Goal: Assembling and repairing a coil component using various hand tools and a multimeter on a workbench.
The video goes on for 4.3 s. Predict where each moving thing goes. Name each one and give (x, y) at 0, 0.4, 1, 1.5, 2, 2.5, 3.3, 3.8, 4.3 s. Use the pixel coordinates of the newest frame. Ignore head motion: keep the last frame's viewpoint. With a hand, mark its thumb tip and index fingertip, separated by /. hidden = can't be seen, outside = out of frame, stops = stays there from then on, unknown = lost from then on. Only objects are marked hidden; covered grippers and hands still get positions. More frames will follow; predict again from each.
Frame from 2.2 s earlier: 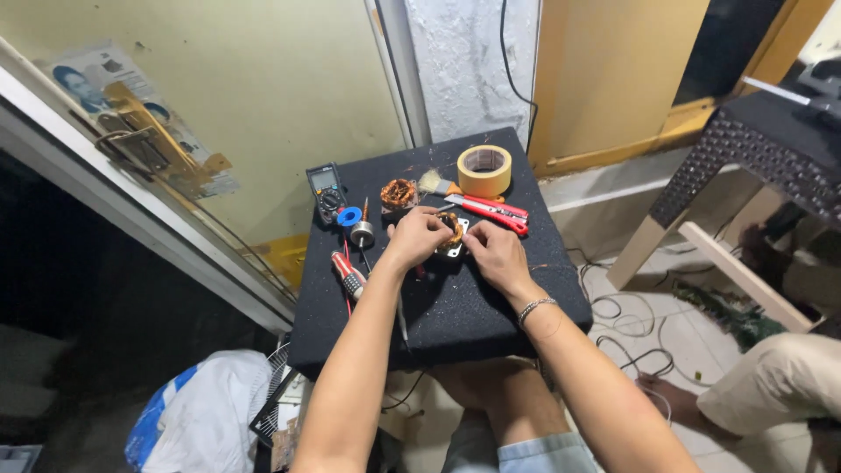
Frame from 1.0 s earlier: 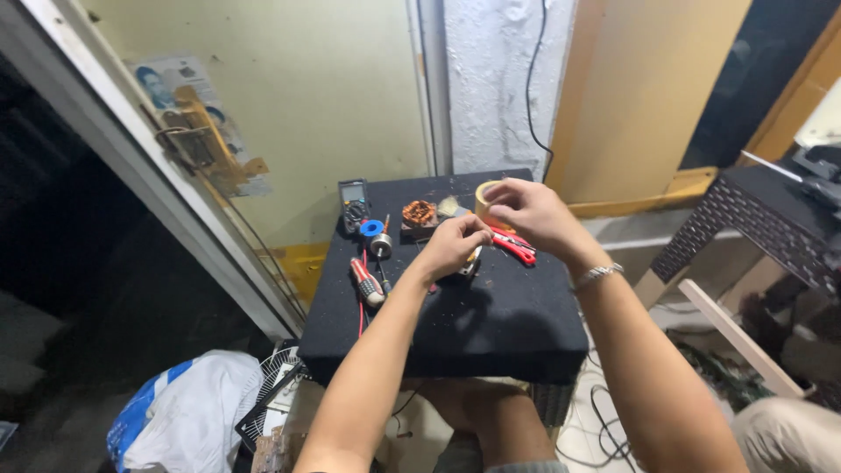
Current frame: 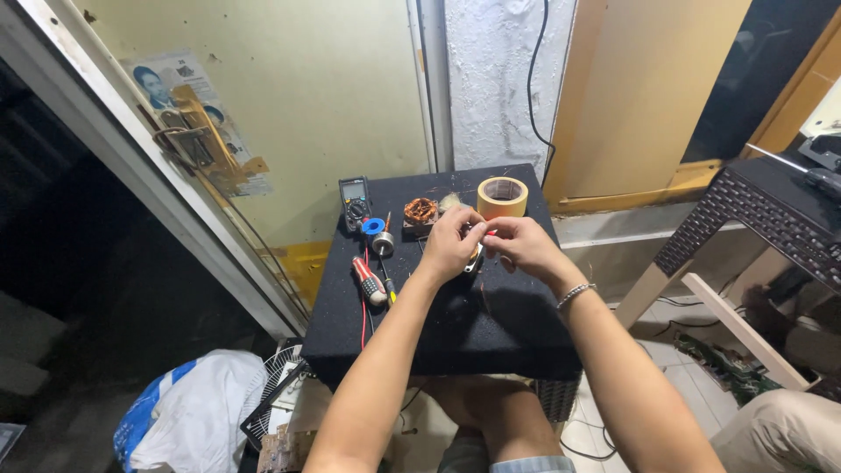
left hand: (484, 224)/(486, 225) (462, 201)/(454, 196) (289, 13)/(295, 42) (165, 1)/(255, 91) (276, 126)/(338, 179) (246, 274)/(278, 308) (2, 334)/(9, 306) (81, 297)/(70, 290) (263, 266)/(273, 274)
right hand: (484, 241)/(477, 233) (491, 228)/(491, 236) (508, 229)/(514, 245) (524, 190)/(525, 209) (651, 109)/(634, 126) (582, 232)/(594, 227) (504, 250)/(498, 254) (626, 125)/(619, 130) (711, 223)/(702, 220)

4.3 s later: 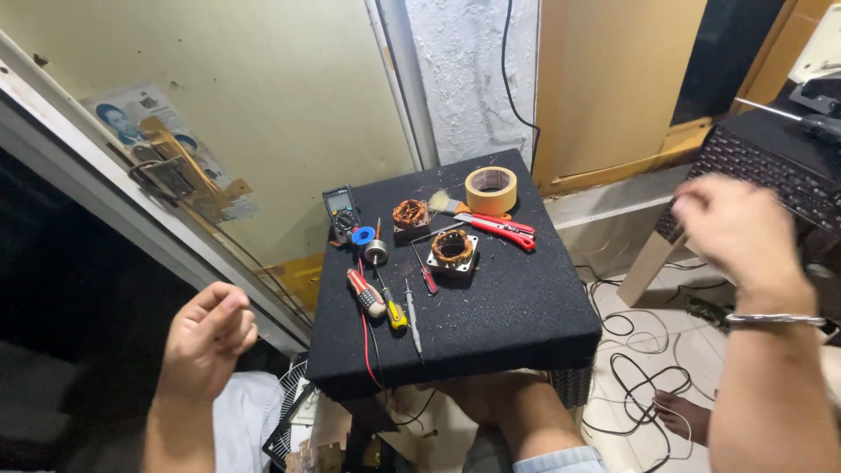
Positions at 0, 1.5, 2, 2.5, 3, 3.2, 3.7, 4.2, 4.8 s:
copper-wound stator with white square frame: (452, 252) (452, 252) (472, 258) (479, 270) (479, 271) (479, 271) (485, 263) stops
thin copper wire strand: hidden (409, 179) (421, 170) hidden hidden hidden (503, 274) (503, 270) (496, 279)
left hand: (232, 299)/(244, 306) (275, 178)/(281, 180) (318, 169)/(328, 171) (308, 182)/(315, 180) (374, 257)/(380, 264) (487, 328)/(487, 312) (491, 271)/(488, 257) (491, 275)/(493, 268) (491, 261)/(491, 262)
right hand: (694, 190)/(686, 187) (526, 169)/(521, 174) (522, 160)/(517, 169) (554, 166)/(550, 177) (507, 274)/(510, 261) (508, 283)/(515, 290) (513, 276)/(506, 275) (514, 270)/(505, 269) (505, 289)/(497, 285)

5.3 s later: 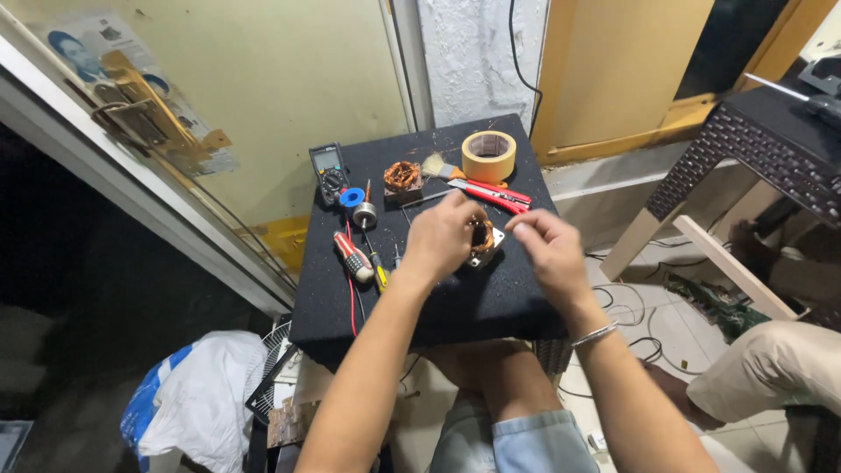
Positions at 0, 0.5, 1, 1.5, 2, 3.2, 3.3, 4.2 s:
thin copper wire strand: (499, 227) (761, 87) (583, 185) (485, 239) hidden (516, 253) (534, 269) (509, 299)
left hand: (468, 226)/(481, 220) (392, 136)/(406, 114) (439, 156)/(451, 131) (440, 167)/(466, 130) (480, 220)/(500, 201) (490, 266)/(486, 231) (490, 266)/(483, 232) (489, 258)/(483, 242)
right hand: (519, 227)/(506, 224) (800, 99)/(775, 108) (592, 210)/(598, 203) (497, 244)/(484, 246) (640, 156)/(608, 166) (542, 239)/(529, 244) (545, 246)/(531, 251) (565, 235)/(551, 239)

